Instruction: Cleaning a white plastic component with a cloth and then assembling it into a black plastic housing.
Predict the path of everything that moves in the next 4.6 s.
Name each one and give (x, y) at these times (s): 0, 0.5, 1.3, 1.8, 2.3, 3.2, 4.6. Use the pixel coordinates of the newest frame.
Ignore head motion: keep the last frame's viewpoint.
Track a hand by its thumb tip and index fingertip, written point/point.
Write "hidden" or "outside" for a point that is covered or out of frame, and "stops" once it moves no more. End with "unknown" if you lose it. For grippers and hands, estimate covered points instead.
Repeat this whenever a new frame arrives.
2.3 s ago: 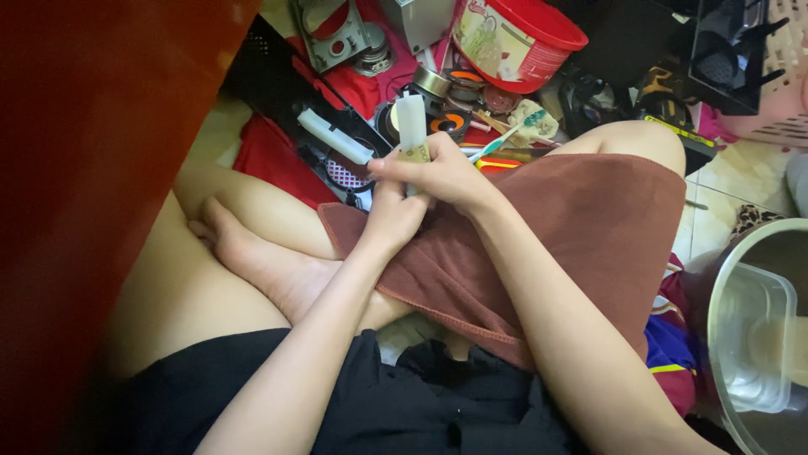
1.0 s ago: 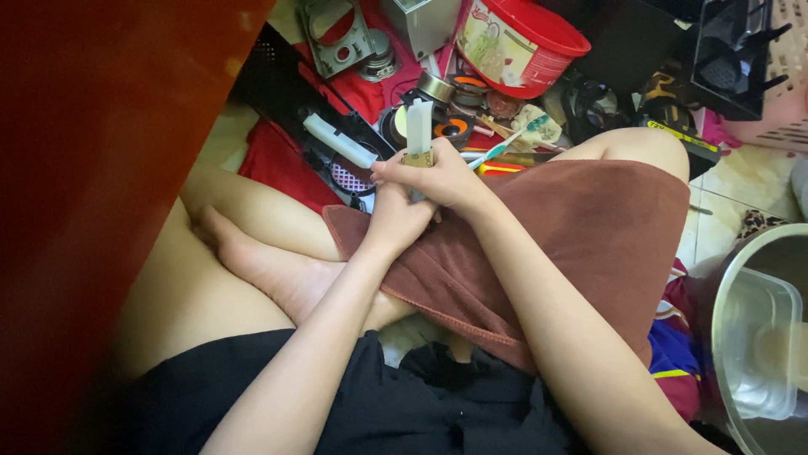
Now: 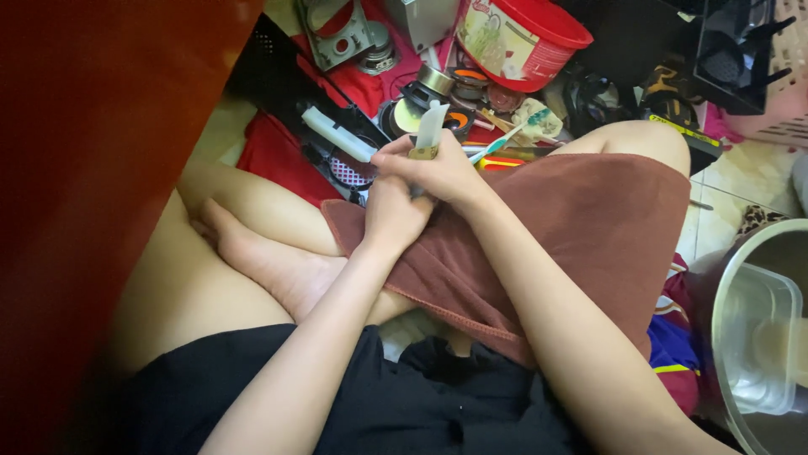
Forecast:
long white plastic component: (424, 147) (440, 158) (423, 152) (434, 154) (434, 160) (444, 155) (446, 156)
small yellowish cleaning cloth: (423, 153) (459, 135) (422, 155) (432, 157) (458, 132) (475, 123) (477, 116)
left hand: (435, 188)/(419, 192) (439, 188)/(418, 197) (434, 184)/(420, 174) (432, 192)/(424, 186) (433, 194)/(422, 200) (438, 195)/(424, 194) (438, 201)/(430, 202)
right hand: (376, 165)/(379, 158) (402, 119)/(401, 128) (375, 166)/(378, 162) (377, 164)/(381, 170) (390, 123)/(392, 138) (426, 103)/(438, 92) (436, 91)/(437, 102)

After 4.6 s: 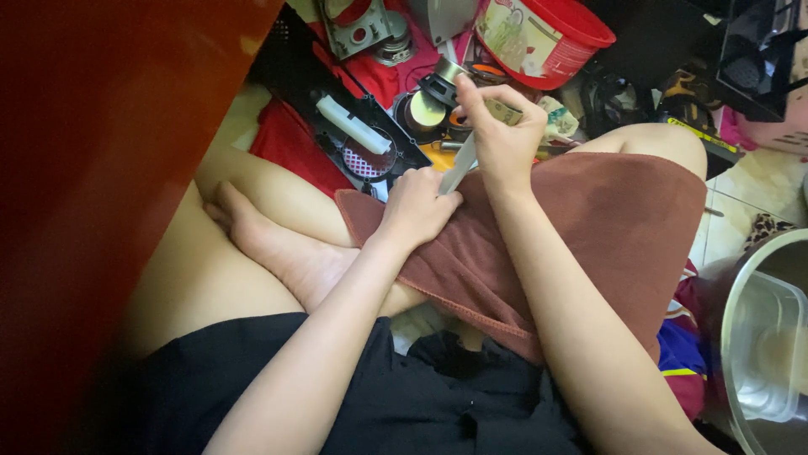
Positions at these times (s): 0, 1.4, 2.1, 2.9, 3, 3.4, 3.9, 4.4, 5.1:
long white plastic component: (467, 152) (455, 144) (447, 133) (463, 144) (463, 140) (481, 148) (443, 114) (466, 117) (463, 123)
small yellowish cleaning cloth: (502, 112) (500, 115) (473, 124) (502, 124) (509, 126) (521, 121) (480, 125) (459, 140) (458, 137)
left hand: (455, 197)/(446, 198) (468, 181)/(452, 207) (469, 173)/(452, 208) (480, 175)/(454, 221) (478, 175)/(455, 218) (497, 193)/(454, 227) (453, 150)/(440, 167) (445, 168)/(446, 172) (446, 174)/(450, 182)
right hand: (464, 85)/(463, 96) (478, 73)/(454, 106) (426, 92)/(429, 115) (463, 89)/(458, 112) (473, 89)/(465, 113) (486, 82)/(484, 102) (437, 102)/(452, 116) (415, 127)/(430, 144) (415, 139)/(434, 135)

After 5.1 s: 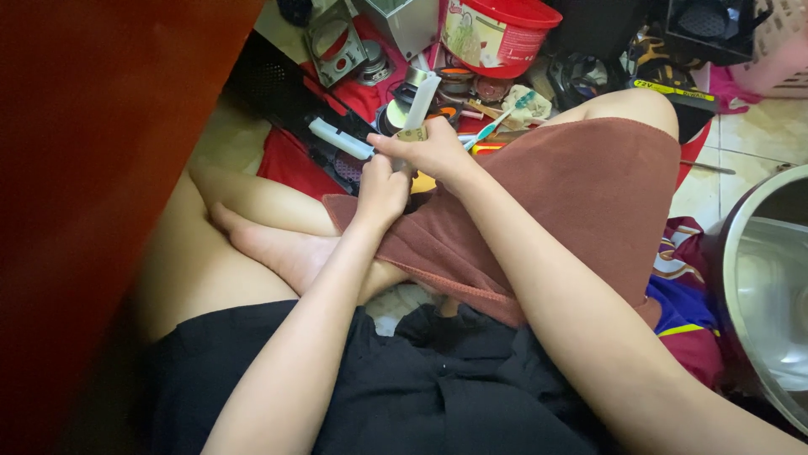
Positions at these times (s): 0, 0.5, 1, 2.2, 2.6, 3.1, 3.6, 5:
long white plastic component: (414, 120) (413, 128) (413, 126) (426, 141) (423, 143) (421, 139) (411, 120) (393, 159)
small yellowish cleaning cloth: (413, 134) (423, 118) (419, 126) (465, 108) (455, 109) (454, 105) (414, 133) (424, 165)
left hand: (410, 169)/(418, 176) (414, 154)/(415, 174) (419, 166)/(420, 182) (422, 173)/(423, 173) (421, 174)/(421, 177) (416, 169)/(417, 178) (421, 173)/(414, 195) (415, 145)/(402, 157)
right hand: (371, 143)/(393, 138) (375, 107)/(392, 130) (373, 117)/(389, 134) (447, 71)/(427, 99) (426, 80)/(420, 104) (425, 78)/(424, 94) (374, 131)/(388, 145) (421, 183)/(420, 169)

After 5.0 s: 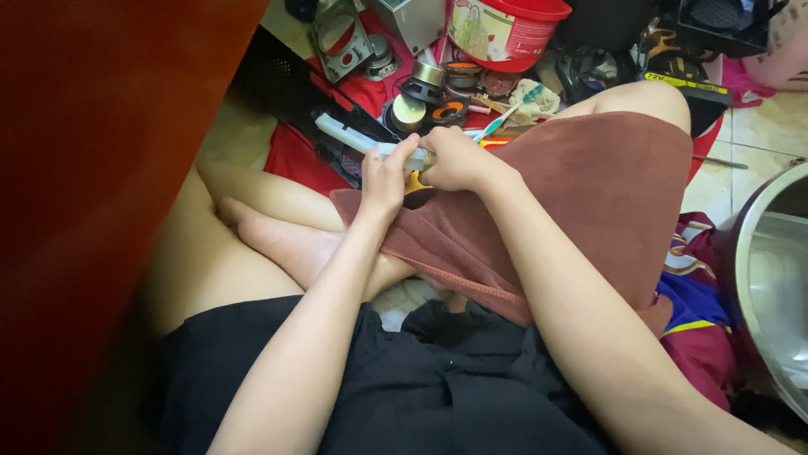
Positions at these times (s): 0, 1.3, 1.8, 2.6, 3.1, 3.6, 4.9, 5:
long white plastic component: (398, 154) (376, 140) (373, 147) (378, 126) (376, 131) (372, 147) (372, 159) (371, 158)
small yellowish cleaning cloth: (428, 161) (429, 127) (416, 130) hidden hidden hidden (435, 126) (442, 146)
left hand: (420, 140)/(406, 153) (350, 118)/(360, 166) (346, 130)/(358, 177) (343, 104)/(361, 154) (354, 116)/(368, 145) (346, 147)/(367, 160) (333, 145)/(364, 184) (333, 145)/(366, 182)
right hand: (425, 179)/(424, 165) (404, 133)/(419, 151) (389, 124)/(402, 157) (406, 75)/(416, 102) (372, 138)/(402, 127) (359, 147)/(391, 148) (442, 71)/(418, 94) (457, 106)/(426, 128)

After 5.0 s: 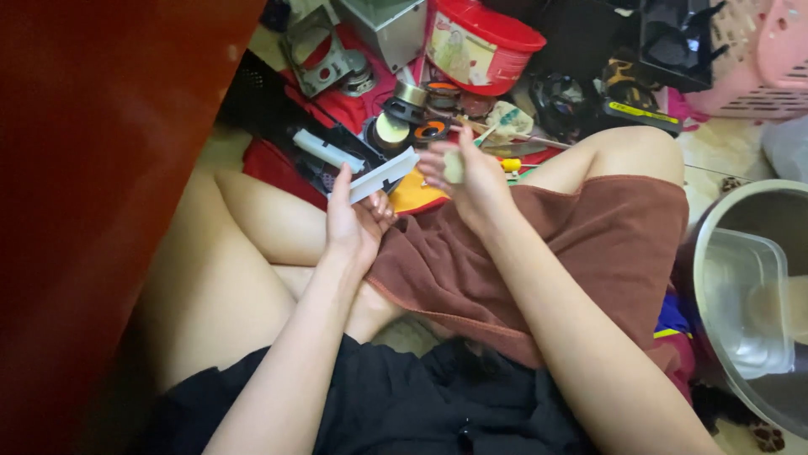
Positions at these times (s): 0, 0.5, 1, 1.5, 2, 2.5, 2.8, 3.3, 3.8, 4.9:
long white plastic component: (377, 177) (393, 191) (409, 196) (411, 206) (404, 201) (405, 203) (421, 218) (407, 212) (352, 181) (438, 173)
small yellowish cleaning cloth: (452, 167) (424, 182) (429, 170) (436, 167) (438, 165) (436, 168) (432, 170) (418, 178) (402, 176) (477, 161)
left hand: (338, 162)/(372, 202) (386, 160)/(391, 182) (409, 169)/(407, 199) (407, 181)/(398, 227) (397, 176)/(391, 214) (395, 180)/(391, 223) (422, 194)/(411, 232) (414, 185)/(399, 206) (331, 151)/(330, 191) (440, 158)/(445, 180)
right hand: (471, 128)/(434, 146) (412, 143)/(403, 168) (432, 125)/(423, 161) (445, 119)/(428, 153) (452, 116)/(429, 150) (448, 121)/(427, 152) (445, 124)/(427, 154) (423, 128)/(410, 158) (403, 136)/(399, 171) (488, 134)/(484, 165)

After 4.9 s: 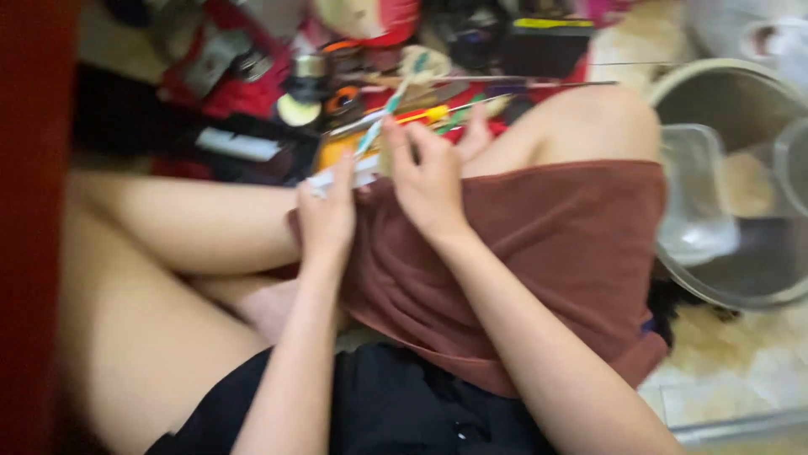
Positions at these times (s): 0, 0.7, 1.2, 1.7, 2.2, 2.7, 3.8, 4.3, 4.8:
long white plastic component: (351, 174) (352, 199) (357, 212) (364, 215) (353, 208) (345, 210) (339, 213) (337, 210) (353, 211)
small yellowish cleaning cloth: (385, 157) (379, 152) (385, 188) (368, 189) (366, 187) (363, 185) (362, 203) (363, 201) (377, 171)
left hand: (347, 159)/(362, 179) (351, 180)/(345, 202) (353, 197)/(345, 211) (360, 199)/(357, 218) (354, 174)/(361, 192) (341, 178)/(339, 192) (326, 178)/(332, 198) (319, 180)/(340, 195) (330, 185)/(343, 200)
right hand: (388, 125)/(395, 158) (383, 114)/(386, 149) (341, 159)/(359, 189) (359, 149)/(365, 179) (353, 149)/(353, 165) (348, 164)/(354, 157) (362, 180)/(350, 173) (365, 178)/(354, 171) (383, 144)/(362, 142)

